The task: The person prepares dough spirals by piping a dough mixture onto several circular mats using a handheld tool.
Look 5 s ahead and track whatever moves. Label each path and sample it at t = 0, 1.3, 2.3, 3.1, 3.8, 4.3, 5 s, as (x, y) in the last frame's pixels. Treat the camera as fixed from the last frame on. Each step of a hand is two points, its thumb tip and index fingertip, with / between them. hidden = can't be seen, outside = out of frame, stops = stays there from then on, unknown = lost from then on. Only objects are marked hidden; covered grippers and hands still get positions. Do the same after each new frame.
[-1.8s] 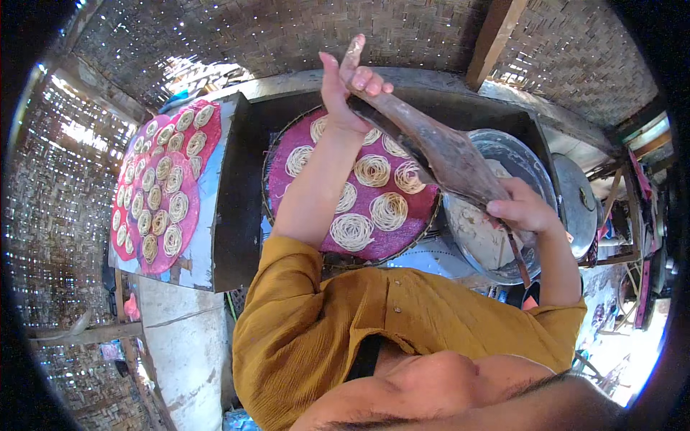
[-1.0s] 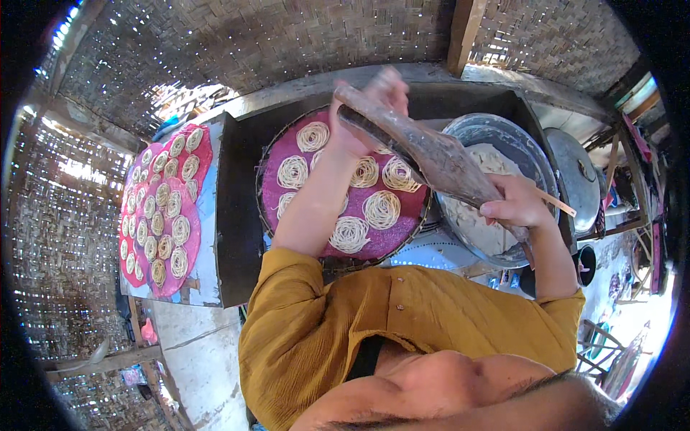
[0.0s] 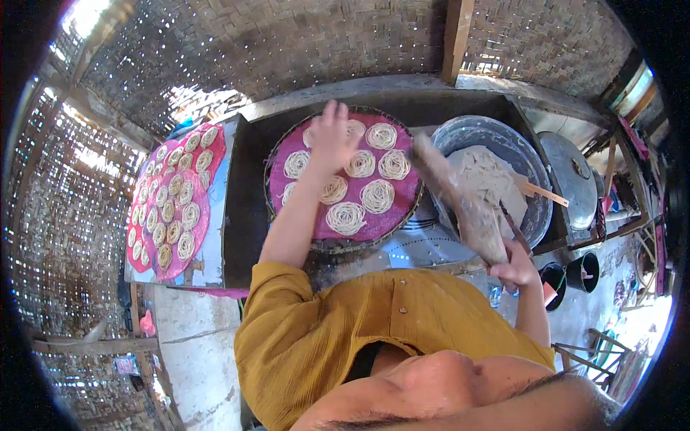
wooden press handle with white plunger: (472, 219) (411, 289) stops
dark press handle with metal barrel: (451, 215) (420, 252) stops
pink mat full of dough spirals: (347, 178) (346, 172) (353, 165) (182, 159) (155, 187) stops
round pink mesh mat: hidden hidden hidden hidden (233, 282) (228, 268) (160, 303)
left hand: (358, 134)/(342, 110) (278, 182)/(270, 183) (288, 168)/(287, 155) (136, 178)/(137, 169) (196, 304)/(200, 307) (227, 270)/(221, 279) (156, 301)/(155, 302)
right hand: (494, 273)/(486, 245) (412, 141)/(419, 138) (413, 143)/(406, 123) (209, 119)/(201, 108) (188, 161)/(181, 148) (230, 184)/(214, 168) (253, 293)/(230, 275)

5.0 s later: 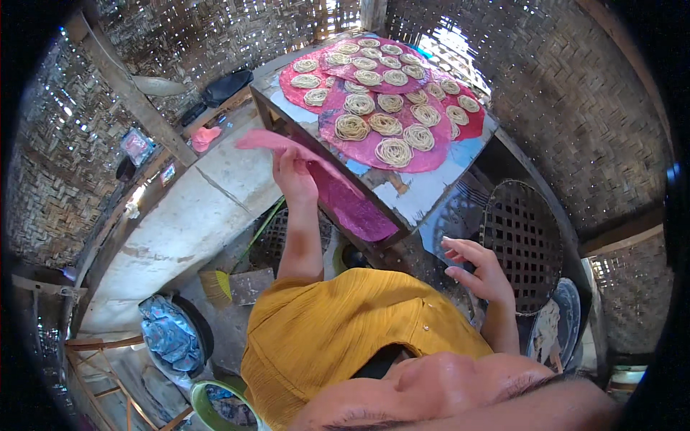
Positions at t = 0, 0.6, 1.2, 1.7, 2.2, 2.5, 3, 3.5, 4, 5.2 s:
wooden press handle with white plunger: (528, 357) (528, 357) (528, 357) (528, 357) (491, 333) (501, 352) (493, 383) (532, 389) (572, 352) (620, 285)
dark press handle with metal barrel: (500, 333) (500, 333) (500, 333) (500, 333) (483, 326) (494, 351) (485, 394) (523, 376) (551, 342) (565, 279)
round pink mesh mat: (296, 156) (538, 277) (552, 234) (514, 243) (523, 247) (562, 214) (512, 244) (517, 248) (510, 244) (515, 241)
left hand: (294, 148)/(292, 148) (541, 224)/(562, 189) (514, 199)/(517, 191) (478, 209)/(480, 187) (505, 196)/(506, 180) (593, 159)/(599, 157) (565, 258)/(565, 254) (508, 194)/(500, 170) (493, 202)/(502, 174) (563, 185)/(582, 202)
right hand: (450, 271)/(449, 238) (565, 266)/(535, 233) (559, 283)/(568, 271) (523, 316)/(534, 309) (467, 356)/(488, 343) (470, 379)/(490, 367) (462, 408)/(475, 397) (490, 410)/(502, 394) (534, 382)/(526, 362) (563, 319)/(548, 328)

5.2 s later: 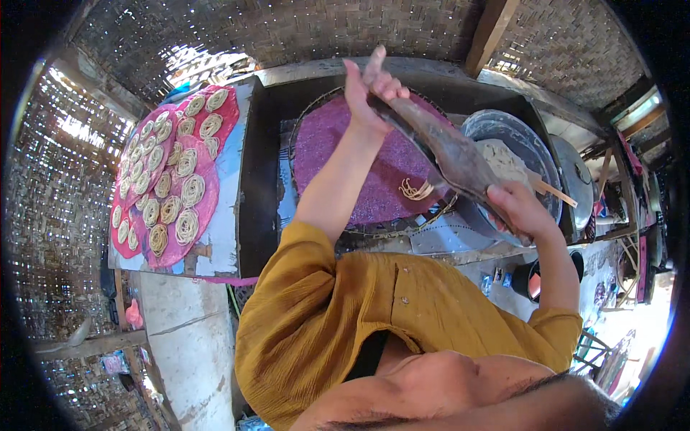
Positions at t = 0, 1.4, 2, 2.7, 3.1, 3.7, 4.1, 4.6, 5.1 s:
wooden press handle with white plunger: (455, 156) (476, 174) (508, 169) (610, 251) (612, 228) (551, 170) (509, 191) (509, 200) (521, 189)
dark press handle with metal barrel: (429, 158) (438, 159) (474, 147) (514, 201) (486, 146) (483, 129) (455, 170) (455, 176) (492, 159)
knife with brown handle: (534, 225) (534, 225) (534, 225) (534, 225) (534, 225) (520, 209) (526, 207) (499, 219) (567, 188)
left hand: (337, 63)/(379, 50) (437, 158)/(440, 161) (420, 173)/(411, 152) (496, 179)/(494, 168) (483, 168)/(484, 146) (485, 144)/(483, 109) (468, 202)/(454, 153) (462, 196)/(461, 161) (485, 177)/(479, 149)
right hand: (485, 189)/(482, 207) (488, 216)/(487, 212) (506, 204)/(498, 206) (545, 198)/(570, 186) (629, 198)/(635, 177) (520, 221)/(524, 214) (538, 218)/(536, 216) (508, 226)/(505, 223) (581, 199)/(566, 201)

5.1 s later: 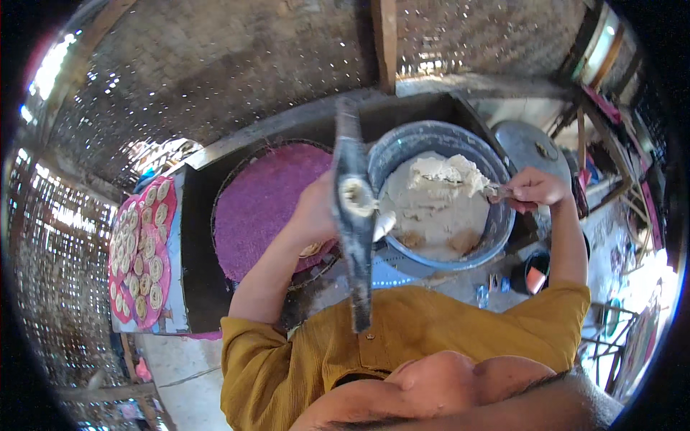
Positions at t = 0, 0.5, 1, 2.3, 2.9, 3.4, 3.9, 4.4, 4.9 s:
wooden press handle with white plunger: (379, 226) (366, 249) (367, 237) (365, 231) (359, 236) (384, 215) (394, 217) (345, 260) (333, 219)
dark press handle with metal barrel: (355, 197) (388, 186) (376, 170) (378, 168) (359, 160) (359, 140) (380, 151) (213, 186) (259, 253)
knife with brown handle: (487, 190) (431, 164) (461, 141) (444, 153) (439, 154) (425, 179) (446, 190) (472, 234) (472, 234)
left hand: (364, 215)/(354, 186) (400, 197)/(391, 172) (385, 181)/(377, 158) (383, 177)/(376, 158) (377, 173)/(368, 151) (364, 148)/(366, 142) (384, 153)/(382, 150) (250, 219)/(249, 177) (282, 274)/(276, 238)
right hand: (513, 196)/(499, 203) (452, 175)/(451, 157) (501, 148)/(507, 131) (467, 156)/(476, 145) (474, 176)/(467, 166) (442, 190)/(447, 179) (463, 204)/(468, 197) (418, 224)/(336, 252) (335, 276)/(331, 183)

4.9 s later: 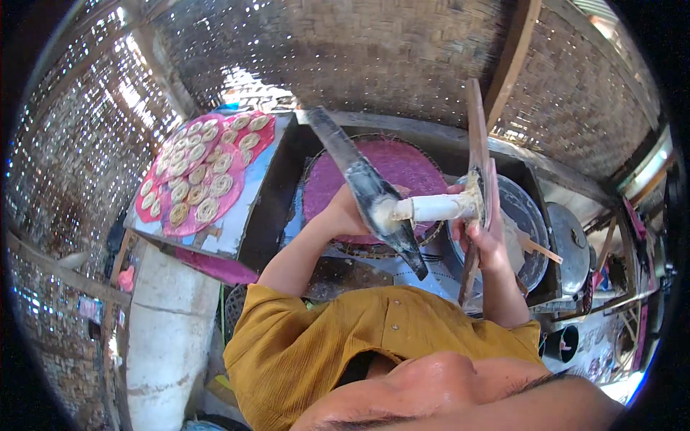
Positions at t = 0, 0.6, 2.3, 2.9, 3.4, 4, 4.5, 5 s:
wooden press handle with white plunger: (477, 196) (412, 202) (371, 178) (375, 183) (398, 196) (407, 170) (350, 157) (341, 162)
dark press handle with metal barrel: (379, 207) (389, 221) (342, 185) (345, 191) (365, 197) (378, 172) (339, 181) (329, 181)
left hand: (392, 232)/(402, 201) (394, 245)/(398, 211) (260, 132)/(278, 134) (256, 140)/(274, 146) (373, 191)/(381, 189) (363, 205)/(358, 196) (237, 131)/(271, 104) (232, 148)/(253, 122)
right hand: (478, 229)/(471, 176) (407, 262)/(419, 201) (430, 212)/(409, 207) (438, 229)/(416, 215) (444, 235)/(426, 215) (439, 212)/(424, 199) (393, 174)/(384, 194) (382, 182)/(382, 188)

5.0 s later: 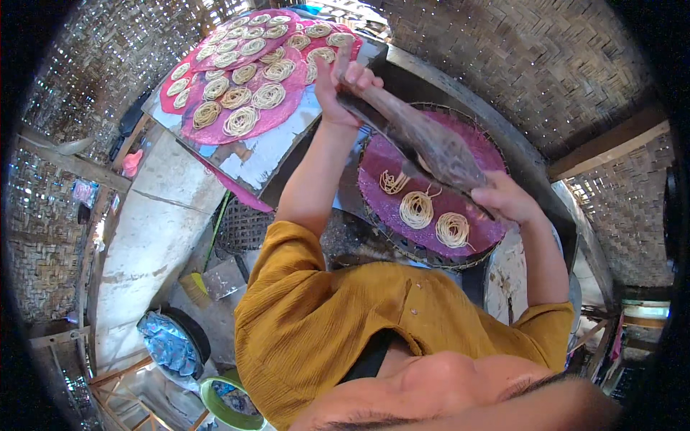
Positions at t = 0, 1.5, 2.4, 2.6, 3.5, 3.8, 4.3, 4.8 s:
wooden press handle with white plunger: (437, 145) (436, 161) (470, 154) (460, 158) (488, 155) (478, 167) (487, 177) (495, 163)
dark press handle with metal barrel: (412, 159) (405, 152) (448, 161) (443, 164) (462, 154) (449, 159) (460, 163) (475, 145)
left hand: (304, 62)/(345, 40) (408, 157)/(413, 160) (374, 46)/(422, 44) (377, 59)/(418, 57) (374, 37)/(423, 35) (369, 41)/(420, 43) (456, 145)/(463, 143) (445, 152)/(437, 158)
right hand: (469, 192)/(460, 193) (463, 215)/(458, 193) (499, 185)/(482, 211) (487, 188)/(477, 213) (512, 199)/(505, 191) (501, 210)/(492, 207) (506, 221)/(499, 219) (505, 207)/(499, 206)

